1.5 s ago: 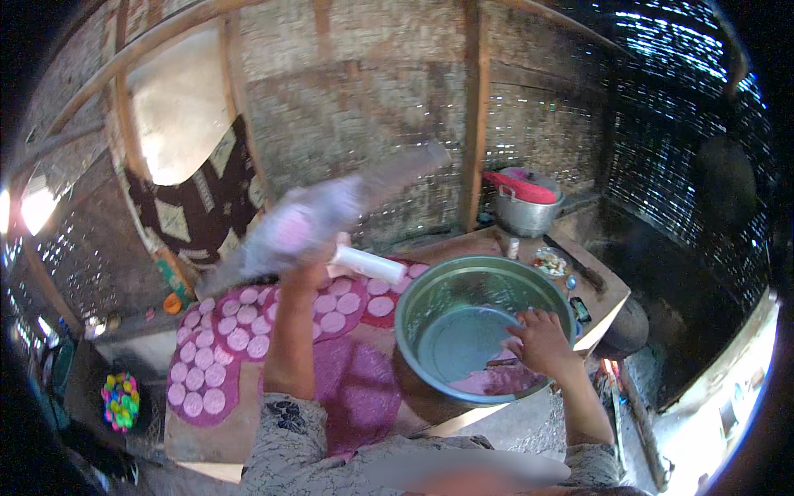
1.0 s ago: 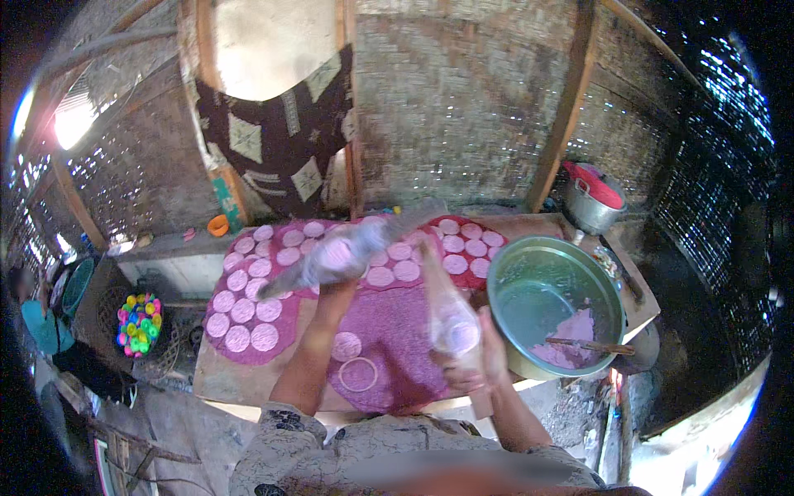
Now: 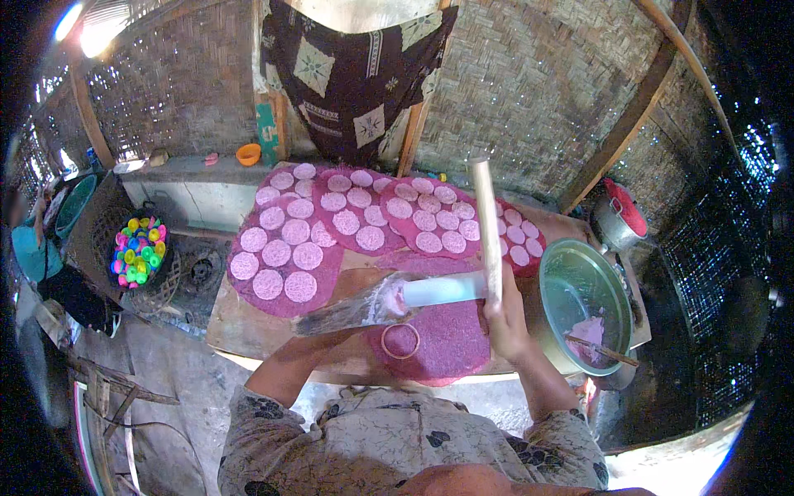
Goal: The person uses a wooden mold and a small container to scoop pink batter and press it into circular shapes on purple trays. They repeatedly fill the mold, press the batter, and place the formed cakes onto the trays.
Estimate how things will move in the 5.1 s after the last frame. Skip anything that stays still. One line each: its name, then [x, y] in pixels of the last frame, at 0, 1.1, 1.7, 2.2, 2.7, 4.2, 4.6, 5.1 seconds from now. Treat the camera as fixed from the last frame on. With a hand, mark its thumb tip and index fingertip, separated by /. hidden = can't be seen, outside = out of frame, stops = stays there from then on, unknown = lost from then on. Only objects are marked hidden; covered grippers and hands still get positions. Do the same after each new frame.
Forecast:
dark wooden mold with green tube: [382, 301] [429, 322] [411, 319] [413, 315] [420, 324] [409, 318] [374, 334] [297, 365]
pale wooden plunger with white piston: [489, 267] [480, 286] [428, 294] [424, 296] [430, 307] [415, 298] [360, 341] [326, 391]
small shaping ring: [399, 340] [399, 340] [399, 340] [399, 340] [399, 340] [399, 340] [407, 338] [434, 342]
left hand: [394, 315]/[395, 291] [375, 188]/[428, 164] [350, 240]/[385, 241] [349, 238]/[380, 239] [358, 257]/[390, 255] [340, 247]/[350, 255] [250, 234]/[269, 274] [179, 280]/[237, 367]
right hand: [485, 300]/[486, 257] [519, 316]/[446, 364] [468, 302]/[447, 341] [458, 306]/[445, 330] [470, 318]/[458, 349] [430, 332]/[410, 338] [408, 360]/[416, 320] [435, 366]/[445, 322]

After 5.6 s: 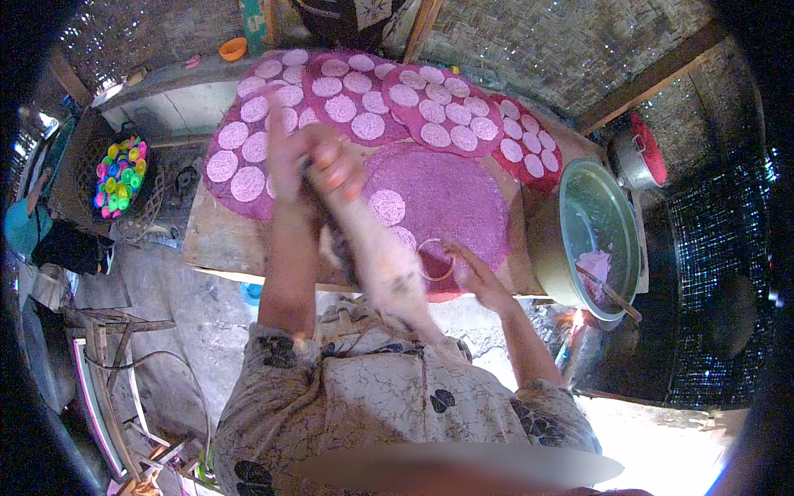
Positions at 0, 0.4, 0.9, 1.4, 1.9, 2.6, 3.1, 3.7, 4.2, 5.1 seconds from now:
dark wooden mold with green tube: [337, 246] [459, 233] [445, 243] [458, 242] [443, 237] [451, 246] [371, 201] [255, 252] [262, 256] [357, 247]
pale wooden plunger with white piston: [382, 263] [484, 212] [460, 221] [471, 229] [458, 227] [468, 236] [409, 205] [298, 254] [302, 252] [387, 244]
small shaping ring: [434, 259] [434, 261] [434, 261] [434, 261] [434, 261] [434, 261] [434, 261] [433, 259] [434, 217] [426, 217]
left hand: [260, 102]/[302, 165] [393, 121]/[445, 129] [382, 151]/[414, 157] [404, 158]/[429, 168] [389, 155]/[418, 164] [401, 157]/[419, 168] [296, 119]/[315, 141] [170, 217]/[247, 259] [190, 204]/[266, 246] [356, 249]/[353, 219]
right hand: [453, 274]/[450, 244] [516, 227]/[486, 265] [489, 238]/[476, 281] [501, 245]/[503, 286] [489, 246]/[488, 285] [506, 240]/[468, 257] [445, 262]/[447, 243] [453, 254]/[454, 257] [453, 212]/[458, 215] [409, 286]/[406, 277]

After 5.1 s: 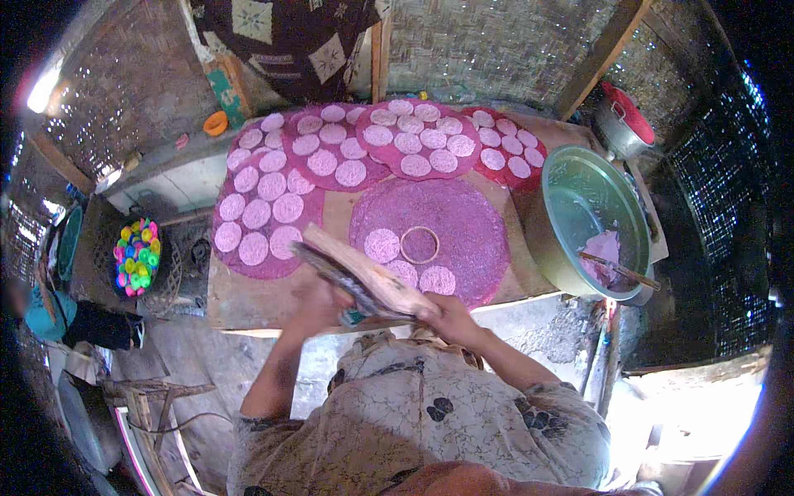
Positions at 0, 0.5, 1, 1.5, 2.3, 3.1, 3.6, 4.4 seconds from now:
dark wooden mold with green tube: [354, 288] [438, 331] [538, 219] [557, 140] [611, 105] [613, 145] [630, 160] [623, 172]
pale wooden plunger with white piston: [378, 280] [420, 315] [541, 262] [709, 232] [674, 161] stops
wooden batter spatula: [619, 269] [619, 269] [619, 269] [619, 269] [627, 249] [575, 262] [642, 260] [655, 195]
left hand: [351, 290]/[346, 263] [440, 343]/[451, 321] [519, 296]/[537, 281] [577, 161]/[575, 145] [618, 143]/[622, 129] [626, 149]/[626, 138] [633, 150]/[635, 139] [620, 182]/[637, 156]
right hand: [412, 313]/[411, 305] [469, 296]/[474, 298] [564, 284]/[601, 223] [720, 227]/[719, 225] [630, 258]/[625, 255] [581, 270]/[579, 261] [645, 267]/[640, 259] [661, 220]/[665, 201]

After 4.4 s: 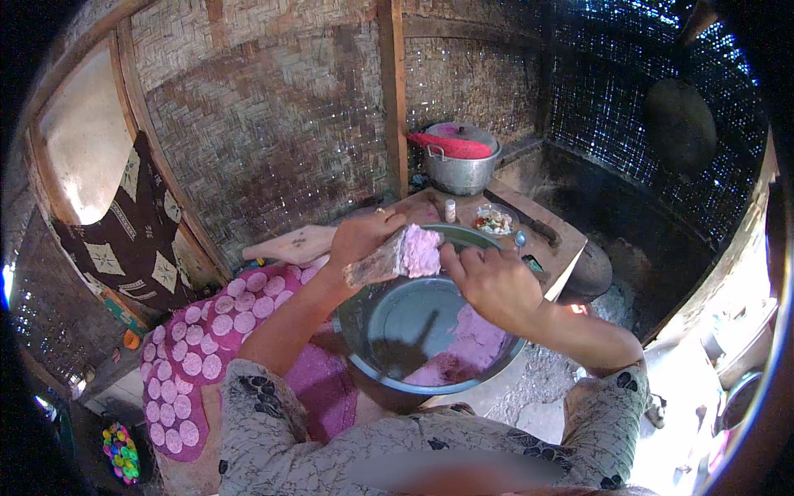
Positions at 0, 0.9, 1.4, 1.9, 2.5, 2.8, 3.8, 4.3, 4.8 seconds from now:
dark wooden mold with green tube: [395, 254] [340, 209] [369, 219] [365, 222] [317, 206] [161, 248] [255, 421] [238, 430] [248, 414]
pale wooden plunger with white piston: [300, 244] [300, 244] [300, 244] [300, 244] [300, 244] [300, 244] [336, 373] [263, 399] [256, 388]
wooden batter spatula: [440, 254] [446, 224] [412, 175] [437, 224] [495, 332] [502, 334] stops
left hand: [401, 266]/[404, 221] [372, 216]/[363, 196] [416, 214]/[400, 188] [387, 212]/[368, 187] [301, 208]/[288, 185] [158, 228]/[165, 215] [256, 404]/[245, 399] [261, 462]/[259, 442] [267, 437]/[261, 408]
right hand: [471, 274]/[459, 248] [507, 257]/[485, 220] [447, 240]/[447, 197] [458, 264]/[453, 243] [498, 329]/[499, 326] [415, 335]/[410, 302] [327, 375]/[310, 386] [247, 456]/[233, 392] [238, 412]/[257, 396]

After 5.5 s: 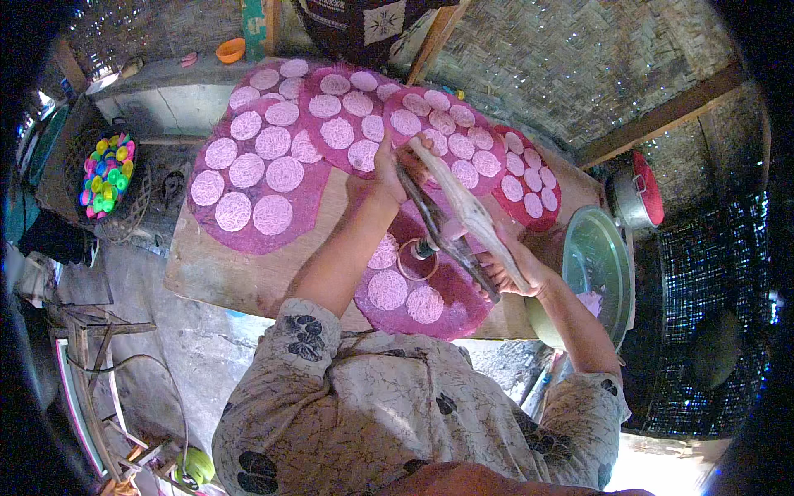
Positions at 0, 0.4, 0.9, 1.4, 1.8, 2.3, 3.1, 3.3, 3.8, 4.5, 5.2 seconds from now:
dark wooden mold with green tube: [440, 236] [432, 238] [446, 246] [429, 243] [436, 249] [438, 248] [249, 259] [254, 262] [305, 242] [409, 206] [422, 216]
pale wooden plunger with white piston: [469, 213] [449, 218] [464, 230] [443, 227] [451, 234] [446, 224] [309, 277] [322, 284] [348, 244] [419, 187] [435, 199]
small shaping ring: [418, 259] [418, 259] [418, 259] [418, 259] [418, 259] [418, 259] [417, 261] [423, 230] [406, 220] stops
left hand: [383, 126]/[416, 134] [372, 142]/[399, 150] [392, 156]/[413, 166] [371, 147]/[398, 159] [385, 149]/[408, 162] [370, 149]/[379, 159] [159, 205]/[245, 281] [166, 258]/[262, 284] [186, 120]/[256, 187] [329, 125]/[357, 136] [358, 142]/[378, 152]
right hand: [500, 224]/[468, 267] [479, 234]/[454, 263] [493, 246]/[477, 279] [473, 249]/[459, 278] [481, 256]/[463, 285] [457, 255]/[431, 261] [433, 254]/[436, 257] [440, 224]/[443, 226] [419, 212]/[421, 209] [447, 192]/[436, 229] [462, 208]/[474, 251]

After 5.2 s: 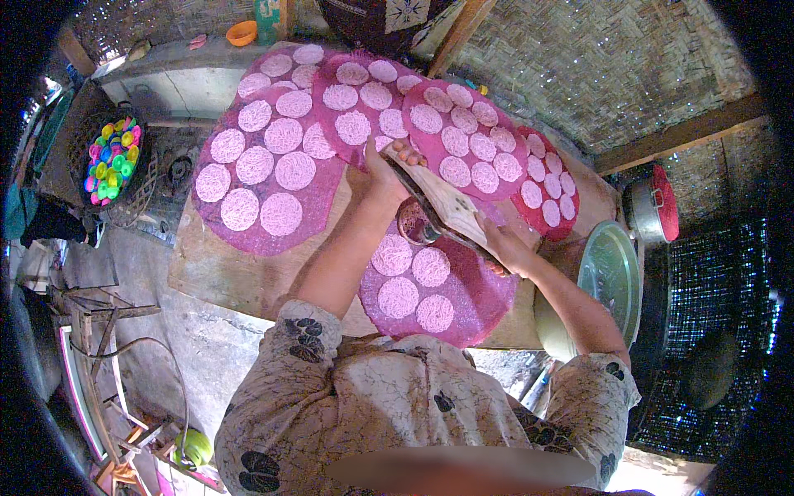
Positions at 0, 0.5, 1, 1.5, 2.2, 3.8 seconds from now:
dark wooden mold with green tube: [437, 219] [428, 200] [421, 191] [466, 265] [507, 305] [698, 201]
pale wooden plunger with white piston: [452, 205] [441, 187] [434, 170] [472, 231] [519, 385] [642, 275]
wooden batter spatula: [608, 361] [608, 361] [608, 361] [608, 361] [608, 361] [662, 342]
left hand: [371, 136]/[392, 149] [361, 106]/[376, 126] [334, 102]/[346, 119] [461, 185]/[496, 186] [503, 383]/[512, 347] [695, 208]/[690, 203]
right hand: [479, 214]/[488, 259] [471, 196]/[454, 228] [441, 228]/[426, 216] [524, 292]/[501, 276] [467, 438]/[447, 428] [652, 367]/[658, 354]

